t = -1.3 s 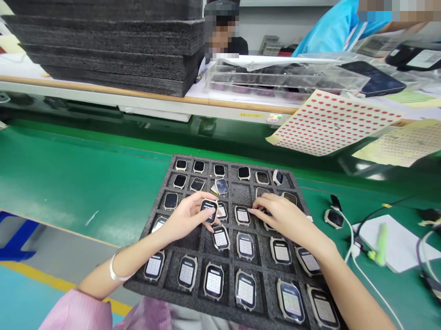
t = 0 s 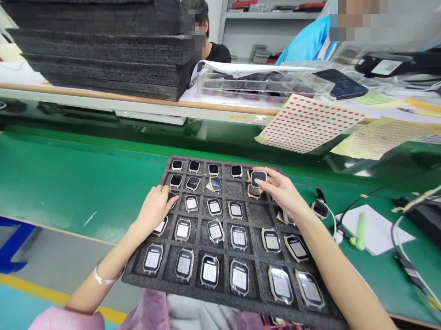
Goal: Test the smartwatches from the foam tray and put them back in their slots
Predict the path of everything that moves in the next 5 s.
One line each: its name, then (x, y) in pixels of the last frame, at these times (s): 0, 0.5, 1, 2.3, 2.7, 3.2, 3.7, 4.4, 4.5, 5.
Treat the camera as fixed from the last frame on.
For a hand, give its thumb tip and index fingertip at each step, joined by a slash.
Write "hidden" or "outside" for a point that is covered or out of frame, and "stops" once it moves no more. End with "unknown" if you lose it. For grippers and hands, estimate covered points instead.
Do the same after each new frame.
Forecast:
silver smartwatch body: (258, 178) (236, 200) (247, 200) (234, 194) (234, 197) (234, 200) (234, 200) (233, 201) (232, 200) (235, 202)
silver smartwatch body: (171, 199) (169, 204) (165, 203) (202, 188) (202, 190) (202, 190) (200, 189) (200, 189) (202, 188) (210, 192)
left hand: (176, 196)/(171, 195) (177, 205)/(175, 208) (172, 194)/(174, 185) (209, 197)/(214, 178) (208, 199)/(213, 181) (209, 198)/(212, 180) (206, 198)/(211, 182) (209, 196)/(210, 180) (212, 198)/(212, 180) (210, 201)/(215, 185)
right hand: (255, 180)/(251, 172) (233, 203)/(230, 196) (245, 202)/(239, 188) (239, 191)/(228, 181) (239, 194)/(228, 184) (238, 196)/(226, 187) (238, 196)/(226, 187) (238, 196)/(224, 187) (238, 195)/(224, 186) (236, 197)/(226, 183)

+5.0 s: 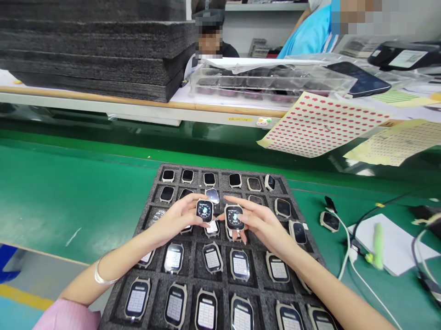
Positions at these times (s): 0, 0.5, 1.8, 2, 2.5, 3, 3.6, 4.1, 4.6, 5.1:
silver smartwatch body: (234, 217) (238, 219) (265, 263) stops
silver smartwatch body: (204, 211) (208, 215) (200, 218) (184, 209) (155, 221) (150, 238) (145, 236) stops
silver smartwatch body: (167, 193) (167, 193) (167, 193) (167, 193) (167, 193) (167, 193) (161, 203) (200, 219) (188, 219) (190, 226)
smartwatch body with loose yellow battery: (298, 233) (298, 233) (294, 233) (296, 234) (297, 243) (303, 267) (275, 231) (220, 223) (213, 225) (215, 234)
left hand: (205, 219)/(211, 198) (207, 222)/(213, 205) (210, 217)/(211, 203) (197, 221)/(195, 196) (166, 220)/(163, 203) (159, 230)/(157, 214) (169, 199)/(166, 199) (224, 231)/(216, 211) (212, 225)/(214, 208) (210, 233)/(214, 213)
right hand: (236, 214)/(224, 195) (234, 218)/(226, 198) (288, 226)/(286, 220) (290, 230)/(286, 220) (285, 238)/(289, 233) (296, 263)/(295, 261) (259, 228)/(253, 218) (218, 224)/(216, 212) (224, 222)/(220, 215) (219, 228)/(224, 224)

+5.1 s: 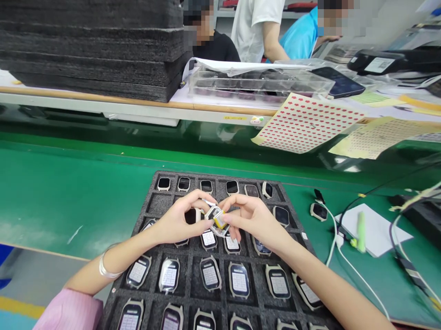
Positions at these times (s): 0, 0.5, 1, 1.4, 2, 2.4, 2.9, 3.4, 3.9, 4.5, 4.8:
smartwatch body with loose yellow battery: (217, 218) (212, 212) (213, 213) (218, 219) (215, 218) (214, 223) (215, 225) (214, 225) (213, 223) (206, 216) (206, 214)
left hand: (211, 221)/(214, 204) (217, 223)/(212, 204) (217, 223)/(220, 208) (214, 218)/(218, 205) (212, 211)/(220, 207) (212, 216)/(220, 212) (212, 219)/(220, 214) (211, 218)/(219, 211) (211, 219)/(218, 213) (203, 216)/(203, 197) (207, 211)/(204, 205)
right hand: (219, 216)/(223, 213) (220, 221)/(219, 218) (220, 219)/(216, 216) (218, 220)/(224, 212) (221, 225)/(215, 221) (216, 229)/(211, 231) (216, 230)/(211, 234) (219, 229)/(210, 233) (219, 229)/(208, 221) (213, 230)/(214, 227) (208, 224)/(207, 222)

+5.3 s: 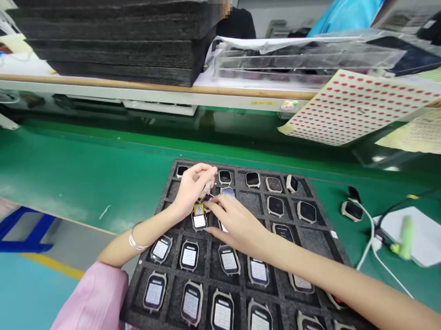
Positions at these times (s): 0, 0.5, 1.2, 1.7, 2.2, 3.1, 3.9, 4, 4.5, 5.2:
silver smartwatch body: (205, 188) (199, 187) (205, 217) (211, 212) (215, 221) (212, 225) (209, 223) (208, 221) (211, 228) (209, 227)
smartwatch body with loose yellow battery: (205, 203) (206, 206) (231, 215) (227, 193) (229, 196) (227, 214) (227, 222) (226, 219) (219, 201) (233, 204)
left hand: (216, 168)/(215, 174) (209, 165)/(208, 170) (230, 199)/(231, 216) (228, 186)/(233, 189) (227, 203)/(232, 185) (227, 235)/(233, 198) (225, 246)/(233, 204) (223, 242)/(232, 202) (212, 206)/(223, 188) (226, 194)/(234, 206)
right hand: (209, 228)/(205, 206) (208, 214)/(209, 201) (247, 216)/(230, 200) (232, 201)/(233, 202) (239, 205)/(235, 208) (247, 222)/(235, 229) (259, 227)/(239, 247) (260, 225)/(239, 244) (238, 231)/(220, 212) (253, 217)/(240, 217)

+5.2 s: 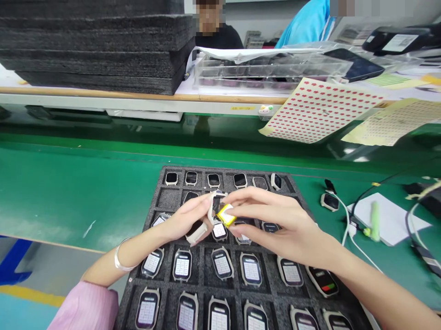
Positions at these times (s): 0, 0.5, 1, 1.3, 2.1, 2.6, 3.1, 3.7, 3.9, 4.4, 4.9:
smartwatch body with loose yellow battery: (220, 207) (220, 210) (216, 203) (218, 204) (215, 204) (214, 197) (215, 202) (216, 200) (216, 204) (217, 213) (216, 213)
left hand: (212, 198)/(222, 208) (216, 198)/(222, 226) (207, 192)/(219, 221) (209, 193)/(223, 212) (209, 193)/(224, 206) (204, 188)/(224, 209) (207, 188)/(221, 221) (207, 193)/(218, 206) (208, 194)/(220, 211) (211, 195)/(220, 223) (213, 193)/(221, 222)
right hand: (238, 219)/(226, 220) (224, 207)/(225, 207) (217, 204)/(223, 201) (220, 205)/(223, 195) (214, 208)/(212, 207) (225, 201)/(230, 196) (220, 206)/(228, 201) (219, 204)/(225, 204) (217, 205)/(226, 207) (216, 215)/(218, 206) (212, 212)/(218, 206)

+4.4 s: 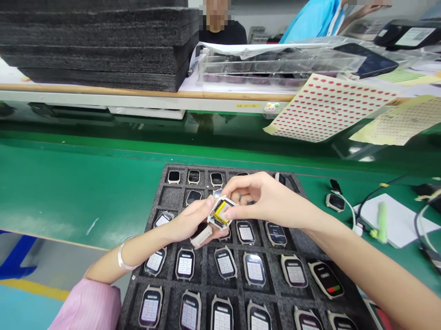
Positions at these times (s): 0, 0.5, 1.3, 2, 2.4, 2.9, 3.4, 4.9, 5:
silver smartwatch body: (201, 236) (199, 234) (217, 203) (214, 204) (211, 204) stops
smartwatch body with loose yellow battery: (222, 213) (221, 213) (247, 187) (249, 208) (250, 201) (259, 198) (253, 202) stops
left hand: (215, 194)/(224, 223) (217, 193)/(225, 222) (226, 208)/(228, 196) (227, 210)/(225, 191) (220, 209)/(224, 193) (222, 209)/(222, 188) (221, 208)/(222, 186) (219, 209)/(224, 190) (219, 209)/(224, 191)
right hand: (221, 215)/(223, 205) (217, 212)/(222, 206) (252, 188)/(247, 181) (246, 204)/(238, 198) (248, 200)/(234, 186) (267, 198)/(248, 179) (260, 199)/(236, 184) (257, 202)/(237, 188) (256, 202)/(237, 188)

